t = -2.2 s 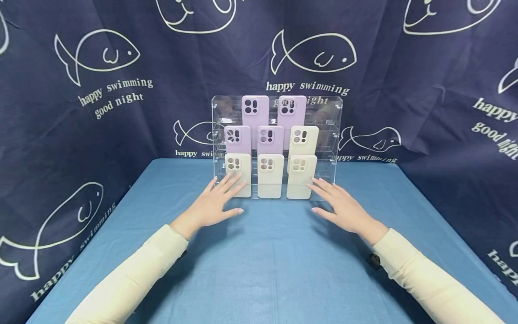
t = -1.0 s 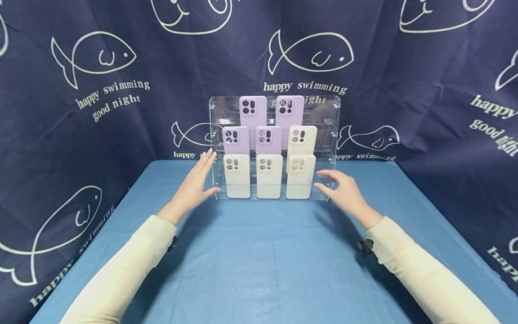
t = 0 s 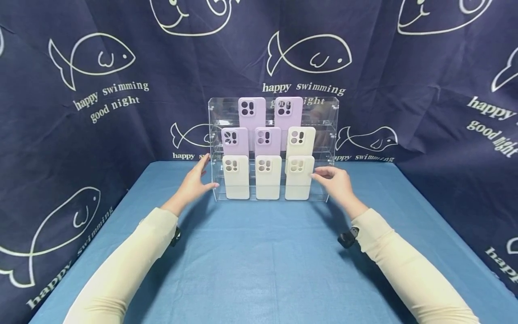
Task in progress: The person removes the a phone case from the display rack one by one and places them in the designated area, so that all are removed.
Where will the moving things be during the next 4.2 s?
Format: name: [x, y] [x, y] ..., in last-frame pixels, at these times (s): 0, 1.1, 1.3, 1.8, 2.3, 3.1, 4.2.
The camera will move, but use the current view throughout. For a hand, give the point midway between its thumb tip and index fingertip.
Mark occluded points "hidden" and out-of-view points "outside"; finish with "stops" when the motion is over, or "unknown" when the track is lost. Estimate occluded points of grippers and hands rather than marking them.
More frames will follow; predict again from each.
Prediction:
cream white phone case: [299, 177] [299, 177] [299, 177] [299, 177] [300, 176] [303, 161] [286, 165]
right hand: [319, 172] [315, 172] [315, 172] [315, 172] [316, 170] [320, 157] [305, 158]

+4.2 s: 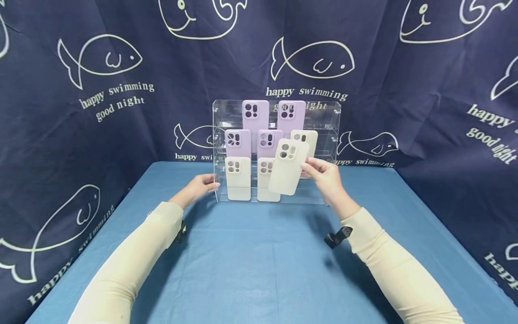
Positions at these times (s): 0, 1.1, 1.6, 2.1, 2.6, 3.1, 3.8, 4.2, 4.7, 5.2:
cream white phone case: [288, 167] [249, 176] [230, 196] [219, 215] [212, 221] [208, 223] [206, 224] stops
right hand: [307, 160] [266, 170] [247, 189] [235, 206] [228, 213] [224, 215] stops

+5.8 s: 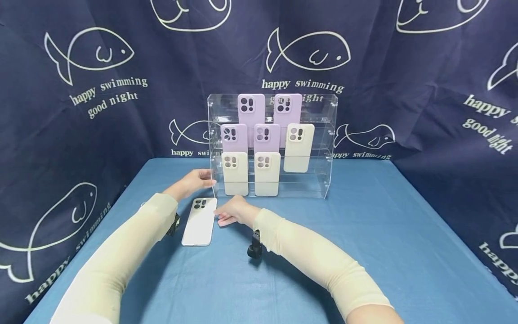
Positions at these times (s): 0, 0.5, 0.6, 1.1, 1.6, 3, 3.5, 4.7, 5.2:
right hand: [220, 214] [223, 204] [224, 201] [232, 185] [246, 173] [280, 159] [286, 164] [280, 172] [282, 169]

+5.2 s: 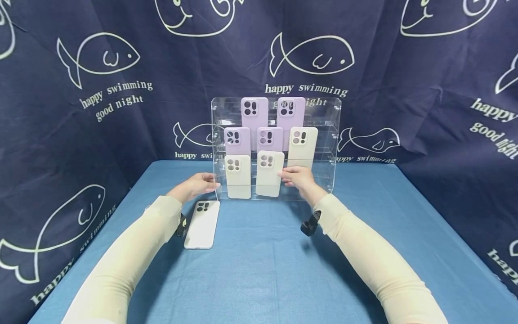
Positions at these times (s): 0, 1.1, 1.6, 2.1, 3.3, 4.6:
cream white phone case: [270, 174] [269, 163] [268, 161] [262, 168] [244, 194] [235, 213]
right hand: [285, 172] [285, 161] [284, 158] [279, 163] [259, 188] [250, 206]

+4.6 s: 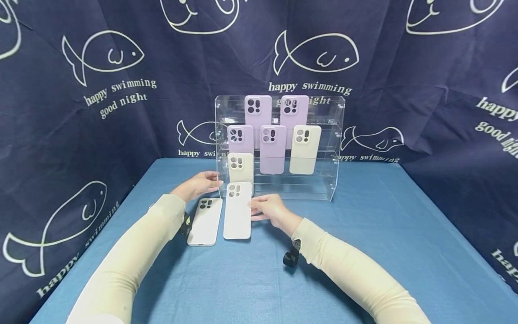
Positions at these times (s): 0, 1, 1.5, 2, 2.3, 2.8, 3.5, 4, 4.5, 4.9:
cream white phone case: [238, 211] [234, 219] [231, 219] [228, 221] [226, 221] stops
right hand: [253, 204] [248, 212] [245, 214] [244, 216] [242, 215] [241, 215] [241, 215] [242, 214] [245, 210] [248, 207]

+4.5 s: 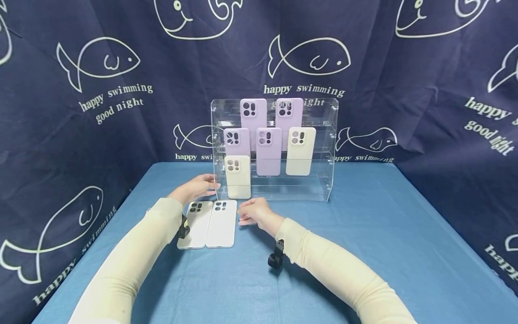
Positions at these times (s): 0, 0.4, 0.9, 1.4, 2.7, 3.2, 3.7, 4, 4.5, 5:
right hand: [243, 211] [245, 209] [250, 199] [249, 186] [256, 169] stops

